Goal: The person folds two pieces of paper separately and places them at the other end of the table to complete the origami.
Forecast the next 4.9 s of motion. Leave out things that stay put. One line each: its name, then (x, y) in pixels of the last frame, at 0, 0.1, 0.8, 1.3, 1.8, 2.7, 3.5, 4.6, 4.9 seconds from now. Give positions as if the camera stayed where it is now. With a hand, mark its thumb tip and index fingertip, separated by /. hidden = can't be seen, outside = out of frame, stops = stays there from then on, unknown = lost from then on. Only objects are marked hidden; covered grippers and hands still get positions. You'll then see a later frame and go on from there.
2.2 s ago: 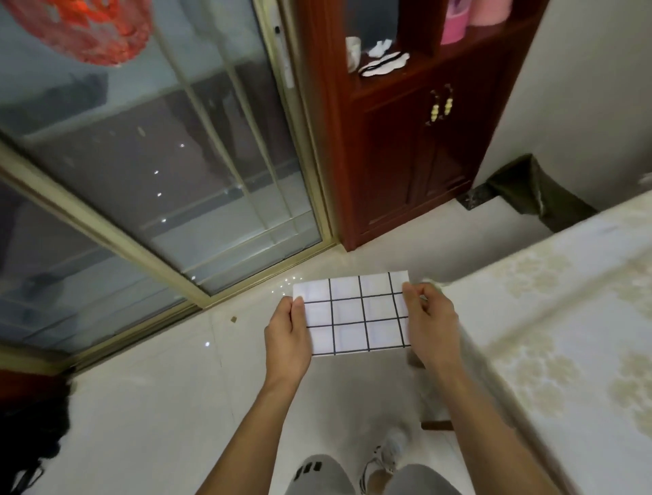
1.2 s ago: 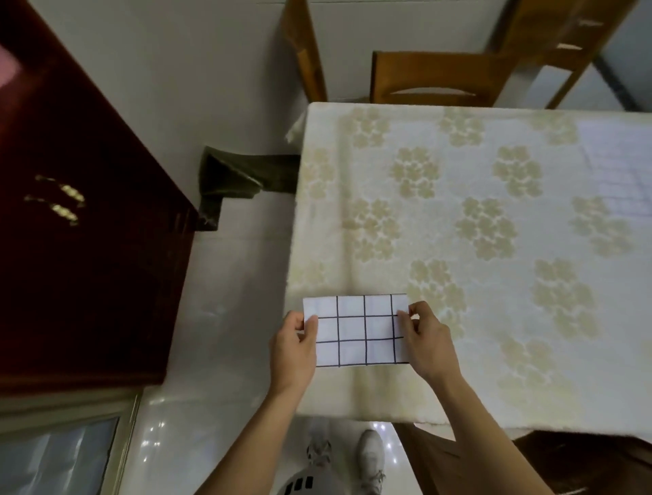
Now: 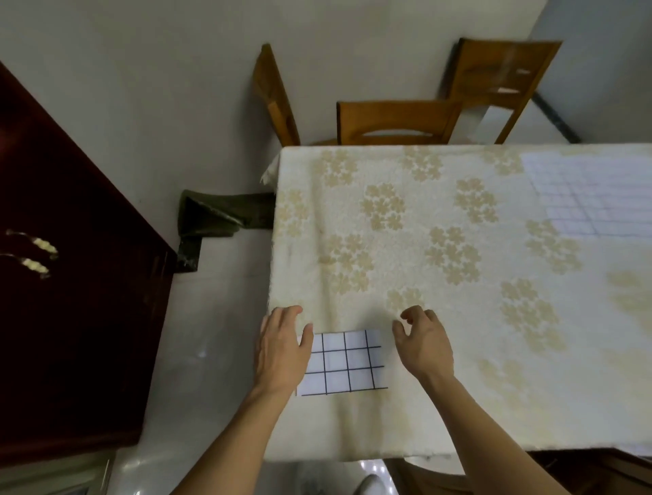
left hand: (307, 327)/(300, 314) (321, 314)/(313, 295) (506, 274)/(497, 200) outside unknown
right hand: (397, 322)/(404, 318) (401, 308)/(409, 298) (572, 280)/(597, 211) outside unknown

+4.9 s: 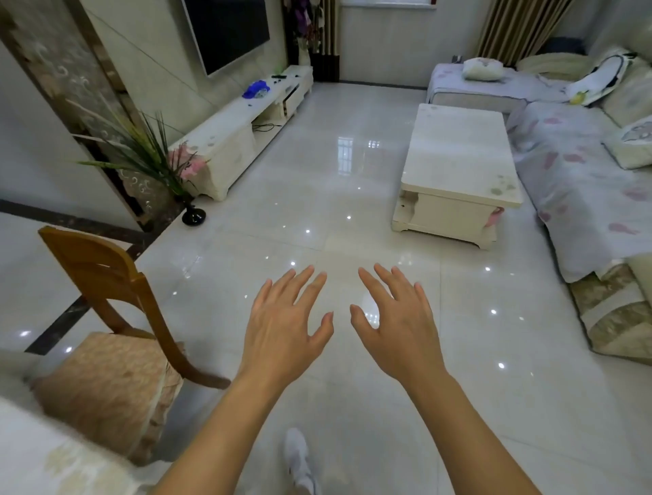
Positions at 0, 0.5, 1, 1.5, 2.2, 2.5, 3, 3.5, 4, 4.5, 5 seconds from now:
left hand: (329, 314)/(319, 277) (274, 196)/(269, 181) (229, 159)/(223, 147) (190, 126)/(180, 119) (139, 119)/(124, 113) (91, 127)/(75, 125) (9, 131)/outside outside outside outside outside
right hand: (355, 306)/(363, 270) (291, 196)/(298, 174) (251, 155)/(254, 138) (208, 115)/(207, 109) (148, 108)/(143, 107) (97, 114)/(91, 113) (17, 126)/(5, 121) outside outside outside outside

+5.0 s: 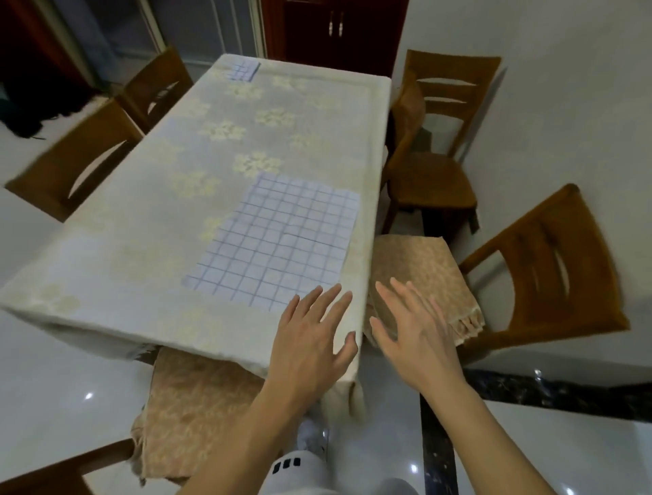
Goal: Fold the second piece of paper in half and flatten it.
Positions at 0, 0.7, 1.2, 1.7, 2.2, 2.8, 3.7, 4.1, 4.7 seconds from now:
white grid-patterned paper: (282, 239) (282, 239) (282, 239) (286, 241) (287, 241) (288, 253) (290, 275) stops
left hand: (349, 335)/(344, 297) (309, 267)/(301, 243) (253, 293)/(258, 272) (230, 312)/(246, 290) (230, 294)/(244, 284) (219, 302)/(237, 288) (231, 334)/(238, 306) (236, 266)/(247, 251) (251, 232)/(254, 232)
right hand: (375, 319)/(380, 284) (330, 260)/(330, 235) (297, 280)/(292, 264) (267, 315)/(270, 288) (269, 311)/(271, 291) (309, 328)/(286, 302) (343, 316)/(322, 290) (333, 257)/(322, 237) (318, 220)/(321, 230)

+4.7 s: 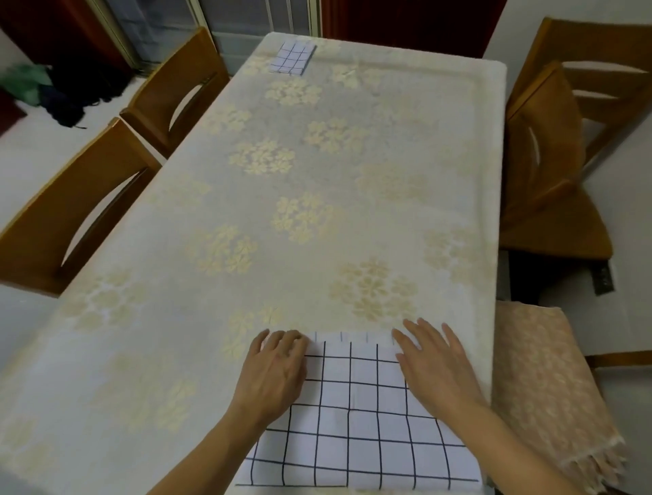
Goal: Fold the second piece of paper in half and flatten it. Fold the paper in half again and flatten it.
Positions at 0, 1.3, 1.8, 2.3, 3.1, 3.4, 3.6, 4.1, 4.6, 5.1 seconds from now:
white grid-patterned paper: (357, 406) (349, 404) (345, 400) (344, 401) (345, 400) (349, 399) (352, 406) (359, 410) (370, 411) (391, 405)
left hand: (297, 362)/(302, 351) (302, 386)/(296, 351) (316, 401)/(308, 360) (307, 435)/(298, 390) (293, 450)/(282, 400) (368, 430)/(387, 393) (407, 401)/(435, 385) (435, 388)/(447, 378) (456, 384)/(458, 385) (451, 354)/(453, 357)
right hand: (406, 349)/(404, 345) (391, 380)/(399, 343) (370, 389)/(381, 349) (379, 412)/(394, 366) (401, 437)/(422, 388) (455, 459)/(465, 417) (461, 463)/(471, 424) (462, 450)/(466, 426) (454, 431)/(468, 416) (496, 410)/(496, 399)

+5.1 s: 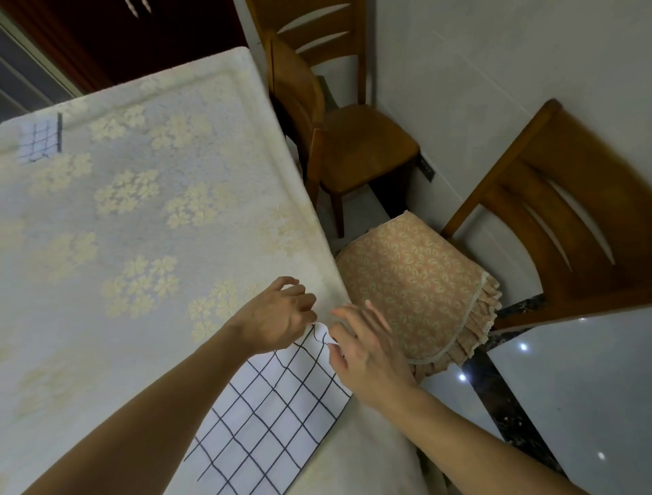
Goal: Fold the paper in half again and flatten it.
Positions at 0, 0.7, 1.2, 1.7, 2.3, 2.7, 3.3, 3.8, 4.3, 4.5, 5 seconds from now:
white grid-patterned paper: (271, 400) (234, 439) (245, 432) (240, 436) (243, 429) (234, 430) (243, 425) (235, 432) (245, 421) stops
left hand: (298, 323)/(302, 323) (217, 398)/(237, 378) (194, 456)/(222, 425) (185, 453)/(174, 417) (222, 431)/(185, 409) (256, 454)/(220, 428) (271, 471)/(228, 455) (240, 479)/(203, 457) (186, 411)/(168, 388) (191, 406)/(176, 389) (198, 400)/(186, 388)
right hand: (337, 344)/(336, 335) (274, 457)/(262, 421) outside/(242, 478) (248, 483)/(240, 449) (225, 412)/(217, 363) (243, 434)/(235, 380) (269, 453)/(261, 392) (266, 436)/(250, 386) (225, 366)/(209, 356) (219, 367)/(214, 356) (208, 369)/(216, 363)

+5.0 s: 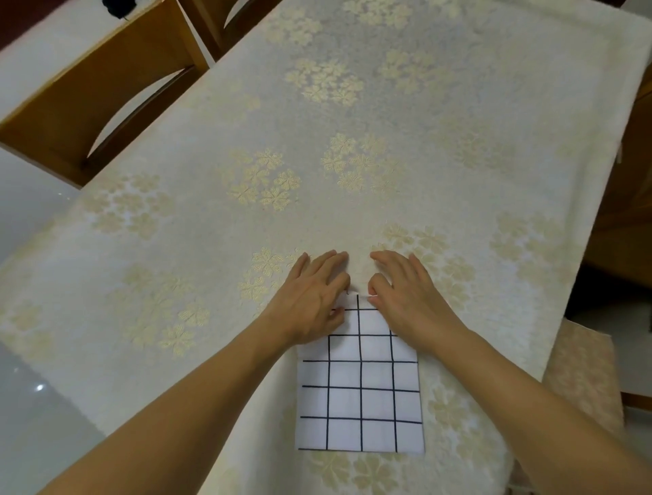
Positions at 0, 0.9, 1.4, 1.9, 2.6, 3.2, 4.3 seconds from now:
white grid-patterned paper: (361, 369) (356, 331) (361, 319) (355, 446) (357, 400) (364, 391) (355, 386)
left hand: (341, 308)/(339, 288) (334, 283)/(349, 261) (334, 374)/(358, 338) outside (315, 406)/(332, 378) (346, 418)/(338, 369) (346, 404)/(320, 354)
right hand: (373, 296)/(380, 298) (382, 272)/(366, 262) (418, 372)/(394, 344) outside (389, 388)/(389, 385) (389, 388)/(385, 356) (363, 389)/(384, 330)

